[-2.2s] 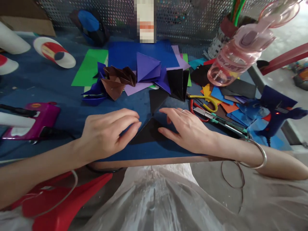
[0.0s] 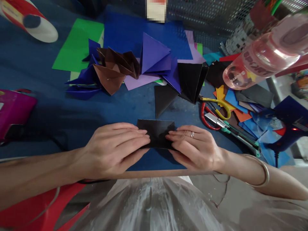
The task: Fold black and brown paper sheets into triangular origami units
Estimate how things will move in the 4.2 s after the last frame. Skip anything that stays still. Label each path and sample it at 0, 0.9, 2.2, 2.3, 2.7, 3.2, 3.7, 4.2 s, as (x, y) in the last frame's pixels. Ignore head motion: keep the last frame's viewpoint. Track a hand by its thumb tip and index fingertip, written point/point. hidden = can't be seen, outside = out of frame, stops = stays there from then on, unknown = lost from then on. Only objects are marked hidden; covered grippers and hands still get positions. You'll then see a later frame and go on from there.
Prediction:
left hand: (145, 144)/(151, 141) (142, 141)/(151, 139) (144, 143)/(147, 145) (145, 141)/(145, 143) (144, 136)/(144, 128) (143, 133)/(145, 127) stops
right hand: (170, 149)/(173, 150) (166, 133)/(173, 137) (167, 146)/(172, 149) (166, 144)/(173, 146) (166, 132)/(170, 134) (167, 132)/(174, 138) stops

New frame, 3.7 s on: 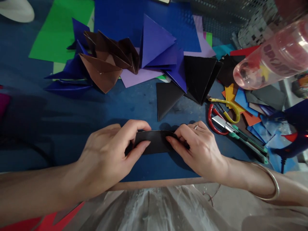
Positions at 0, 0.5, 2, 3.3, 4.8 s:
left hand: (143, 138)/(147, 132) (144, 137)/(146, 133) (153, 166)/(158, 154) (156, 169)/(158, 153) (151, 169)/(154, 157)
right hand: (171, 136)/(178, 143) (171, 135)/(178, 143) (171, 135)/(179, 143) (173, 145)/(166, 145) (175, 167)/(168, 159)

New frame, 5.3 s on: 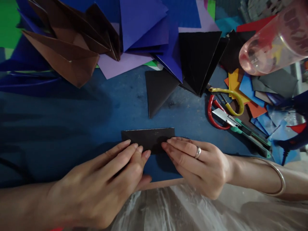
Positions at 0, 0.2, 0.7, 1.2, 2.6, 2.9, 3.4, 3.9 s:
black paper sheet: (148, 139) (148, 140) (149, 142) (150, 141) (146, 142) (148, 140) (152, 143) (153, 144)
left hand: (144, 175)/(146, 160) (143, 171)/(146, 159) (118, 173)/(126, 165) (146, 172)/(156, 159) (143, 176)/(143, 167) (140, 175)/(144, 166) (139, 178)/(144, 167) (142, 169)/(146, 165)
right hand: (177, 165)/(169, 159) (181, 163)/(171, 158) (181, 162)/(175, 157) (174, 160)/(164, 157) (156, 153)/(171, 170) (162, 152)/(173, 163) (175, 154)/(186, 162) (182, 143)/(194, 153)

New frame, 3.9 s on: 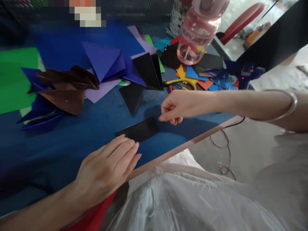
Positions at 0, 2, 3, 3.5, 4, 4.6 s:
black paper sheet: (138, 131) (136, 133) (136, 135) (136, 137) (132, 137) (132, 132)
left hand: (136, 151)/(139, 147) (131, 138)/(117, 163) (122, 155)/(105, 170) (122, 113)/(117, 122) (121, 117)/(122, 121) (125, 126)/(129, 120)
right hand: (158, 123)/(168, 125) (153, 135)/(153, 132) (153, 135)/(154, 134) (150, 135)/(150, 132) (145, 132)/(138, 127) (146, 122)/(143, 129)

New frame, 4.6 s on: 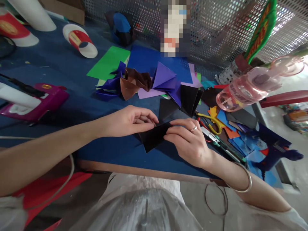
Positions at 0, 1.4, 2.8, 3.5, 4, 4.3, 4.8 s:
black paper sheet: (156, 135) (163, 123) (167, 125) (163, 129) stops
left hand: (155, 128)/(158, 125) (152, 126)/(159, 120) (160, 129)/(153, 113) (160, 130)/(160, 129) (161, 131)/(160, 126) (161, 130)/(160, 127) (162, 128)/(158, 130)
right hand: (171, 135)/(165, 139) (170, 133)/(173, 131) (173, 127)/(175, 132) (168, 130)/(167, 129) (169, 130)/(171, 134) stops

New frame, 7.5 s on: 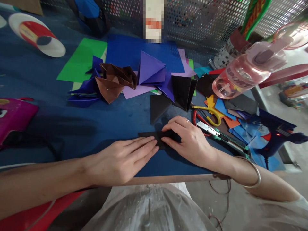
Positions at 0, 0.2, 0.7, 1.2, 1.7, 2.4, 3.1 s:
left hand: (142, 157)/(156, 151) (142, 156)/(156, 150) (141, 158)/(156, 151) (138, 162)/(154, 153) (138, 163)/(154, 155) (139, 158)/(155, 155) (142, 156)/(156, 154)
right hand: (164, 136)/(163, 131) (165, 135)/(164, 130) (161, 146)/(164, 146) (161, 145)/(165, 146) (168, 146)/(170, 148) (177, 146)/(180, 147) (171, 141)/(171, 142)

